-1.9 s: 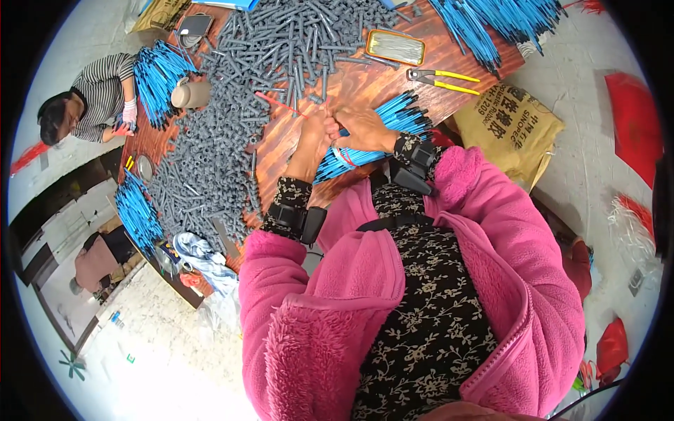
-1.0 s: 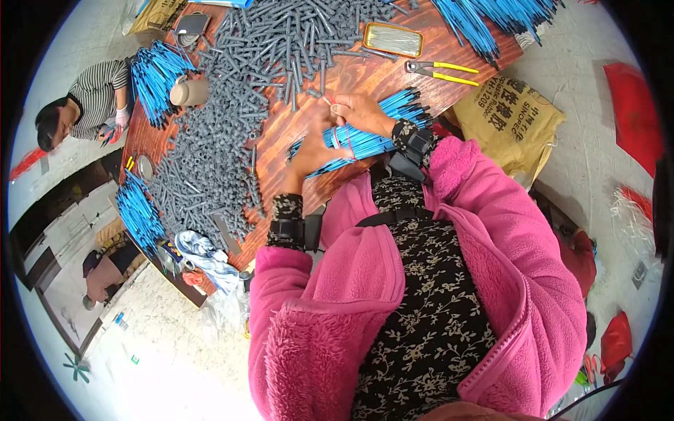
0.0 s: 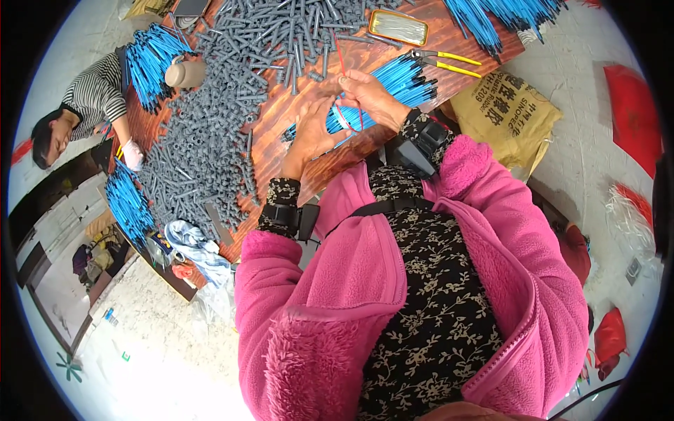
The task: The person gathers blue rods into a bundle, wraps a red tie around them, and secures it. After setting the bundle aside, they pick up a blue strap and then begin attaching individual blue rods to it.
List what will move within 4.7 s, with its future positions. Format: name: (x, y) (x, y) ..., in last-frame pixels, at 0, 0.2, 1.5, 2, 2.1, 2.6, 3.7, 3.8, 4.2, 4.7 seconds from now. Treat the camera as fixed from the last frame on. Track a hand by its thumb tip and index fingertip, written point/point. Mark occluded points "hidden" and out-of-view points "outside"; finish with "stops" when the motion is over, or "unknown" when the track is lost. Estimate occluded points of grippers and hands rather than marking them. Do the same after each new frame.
left hand: (351, 135)/(334, 96) (352, 129)/(335, 98) (351, 109)/(339, 101) (346, 95)/(346, 90) (342, 91)/(342, 89) (314, 73)/(318, 74) (367, 139)/(339, 98) (364, 139)/(338, 101) (367, 136)/(342, 98) (364, 119)/(346, 88)
right hand: (341, 78)/(332, 81) (339, 78)/(330, 82) (352, 76)/(341, 80) (347, 67)/(336, 71) (347, 63)/(337, 66) (336, 80)/(338, 82) (335, 96)/(332, 100) (337, 103)/(333, 105) (347, 100)/(343, 101) (345, 78)/(341, 81)

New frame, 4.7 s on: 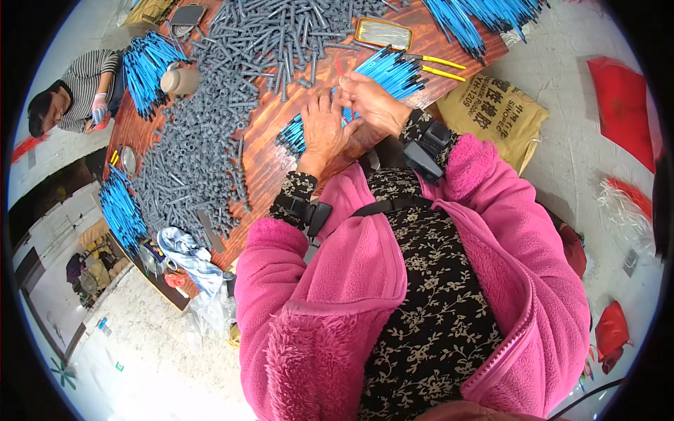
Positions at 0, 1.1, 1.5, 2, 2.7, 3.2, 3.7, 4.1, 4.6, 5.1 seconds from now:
bundle of blue rods: (351, 105) (340, 112) (346, 106) (351, 107) (355, 109) (376, 122) stops
red tie string: (344, 93) (333, 116) (345, 115) (348, 111) (351, 114) (368, 122) (369, 120) (375, 125) stops
left hand: (359, 121)/(342, 90) (349, 124)/(337, 105) (353, 122)/(333, 87) (343, 120)/(337, 93) (361, 127)/(339, 92) (363, 126)/(361, 111) (364, 116)/(366, 117) (373, 126)/(372, 127) (372, 118)/(367, 118) (363, 109)/(365, 119)
right hand: (341, 80)/(336, 83) (339, 116)/(334, 118) (334, 90)/(337, 105) (351, 101)/(361, 109) (349, 102)/(361, 108) (368, 89)/(363, 100) (357, 91)/(360, 106) (351, 95)/(355, 110) (353, 80)/(358, 94) (382, 58)/(378, 56)

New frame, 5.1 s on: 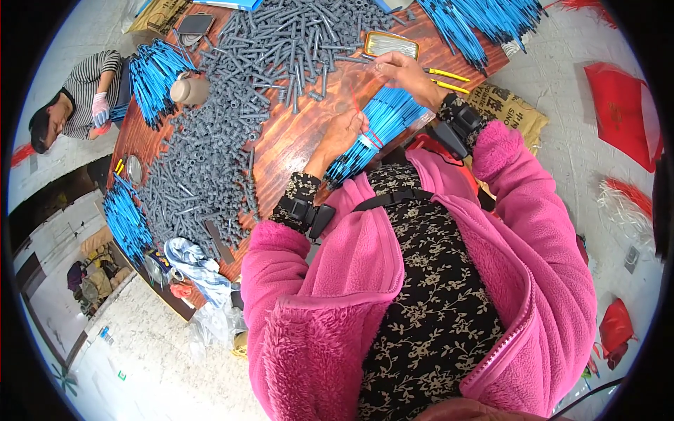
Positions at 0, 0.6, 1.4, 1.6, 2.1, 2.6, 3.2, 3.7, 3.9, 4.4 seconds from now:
red tie string: (370, 132) (372, 125) (364, 126) (369, 125) (372, 115) (368, 115) (366, 111) (369, 110) (368, 112) (369, 124)
left hand: (362, 115)/(365, 125) (365, 110)/(370, 121) (355, 109)/(361, 110) (359, 112)/(363, 109) (364, 102)/(366, 99) (360, 102)/(361, 95) (360, 100)/(358, 93) (359, 101)/(359, 95) (355, 102)/(356, 99) (355, 99)/(362, 105)
right hand: (378, 67)/(374, 65) (373, 95)/(372, 93) (376, 127)/(378, 132) (380, 150)/(386, 146) (378, 102)/(379, 94) (368, 108)/(370, 101) (369, 90)/(370, 92) (375, 85)/(373, 94) (380, 83)/(377, 94) (378, 115)/(386, 119)

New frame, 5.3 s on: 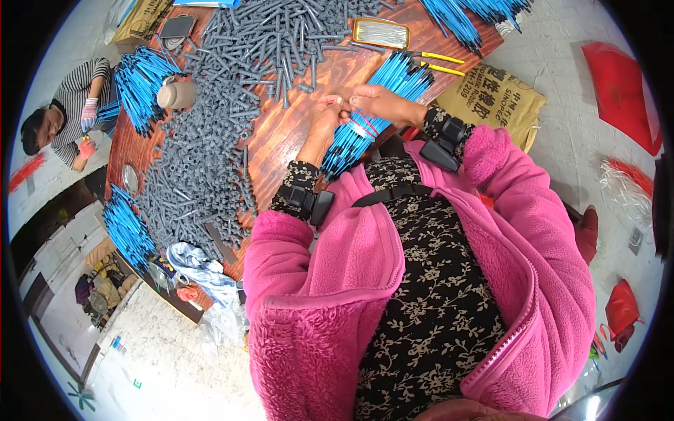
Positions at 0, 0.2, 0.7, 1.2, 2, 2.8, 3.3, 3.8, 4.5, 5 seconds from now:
bundle of blue rods: (374, 117) (375, 119) (371, 112) (375, 111) (372, 116) (368, 110) (365, 109) (362, 121) (361, 141) (354, 141)
red tie string: (360, 119) (357, 124) (355, 116) (366, 115) (362, 120) (356, 113) (352, 116) (349, 129) (344, 150) (344, 143)
left hand: (342, 98)/(345, 100) (341, 101)/(342, 103) (335, 93)/(337, 90) (358, 106)/(357, 92) (361, 111)/(359, 106) (372, 122)/(344, 95) (372, 135)/(354, 108) (364, 146)/(352, 116) (360, 163)/(351, 138) (357, 159)/(347, 138)
right hand: (352, 100)/(353, 109) (347, 113)/(346, 113) (343, 98)/(350, 102) (347, 84)/(355, 95) (363, 78)/(351, 65) (349, 90)/(354, 101) (341, 110)/(349, 118) (339, 126)/(346, 133) (325, 137)/(333, 143) (325, 127)/(331, 137)

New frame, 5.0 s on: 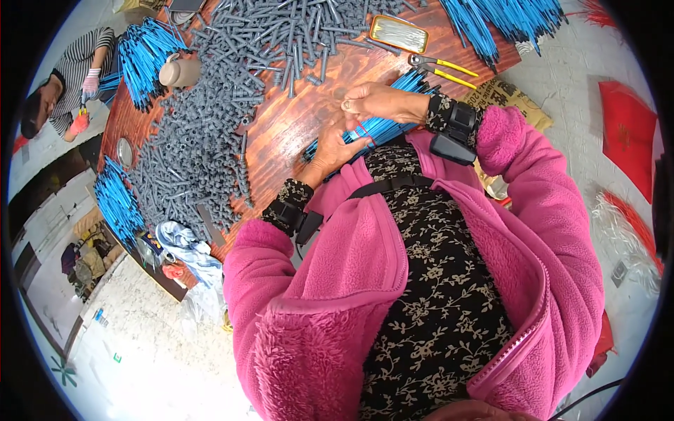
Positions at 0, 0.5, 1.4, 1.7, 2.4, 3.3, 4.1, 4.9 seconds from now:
red tie string: (360, 125) (372, 125) (374, 123) (375, 121) (374, 122) (372, 128) (373, 125) (378, 120)
left hand: (370, 144)/(362, 121) (374, 129)/(374, 125) (376, 125)/(374, 123) (374, 123)/(374, 123) (374, 124)/(373, 123) (369, 122)/(370, 123) (370, 122)/(367, 121) (373, 128)/(375, 125)
right hand: (342, 106)/(347, 117) (360, 88)/(358, 99) (372, 108)/(374, 109) (376, 103)/(375, 103) (375, 105)/(377, 108) (382, 104)/(383, 106) (394, 137)/(391, 135) (370, 99)/(374, 102)

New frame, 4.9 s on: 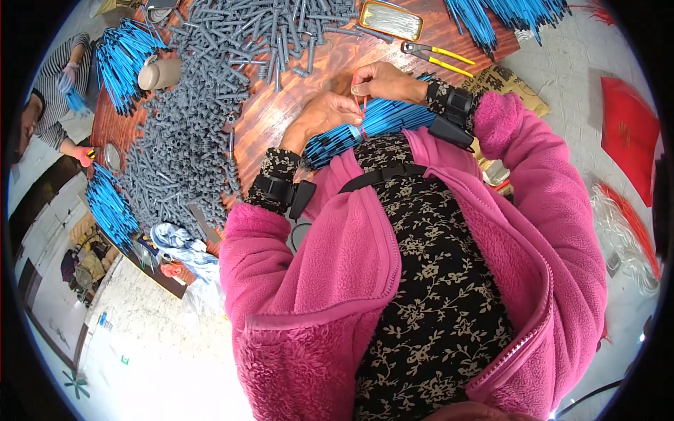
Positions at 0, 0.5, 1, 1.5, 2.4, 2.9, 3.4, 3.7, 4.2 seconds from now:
red tie string: (363, 114) (355, 114) (353, 120) (353, 121) (354, 122) (355, 124) (354, 121) (354, 122) (353, 127)
left hand: (359, 122)/(360, 119) (355, 123)/(355, 120) (355, 123)/(355, 119) (354, 124)/(357, 118) (353, 122)/(353, 102) (354, 125)/(347, 92) (353, 129)/(346, 88) (352, 128)/(344, 89) (348, 122)/(343, 108)
right hand: (354, 92)/(358, 94) (356, 115)/(365, 108) (357, 122)/(359, 110) (358, 125)/(362, 115) (357, 121)/(361, 116) (357, 122)/(359, 118) stops

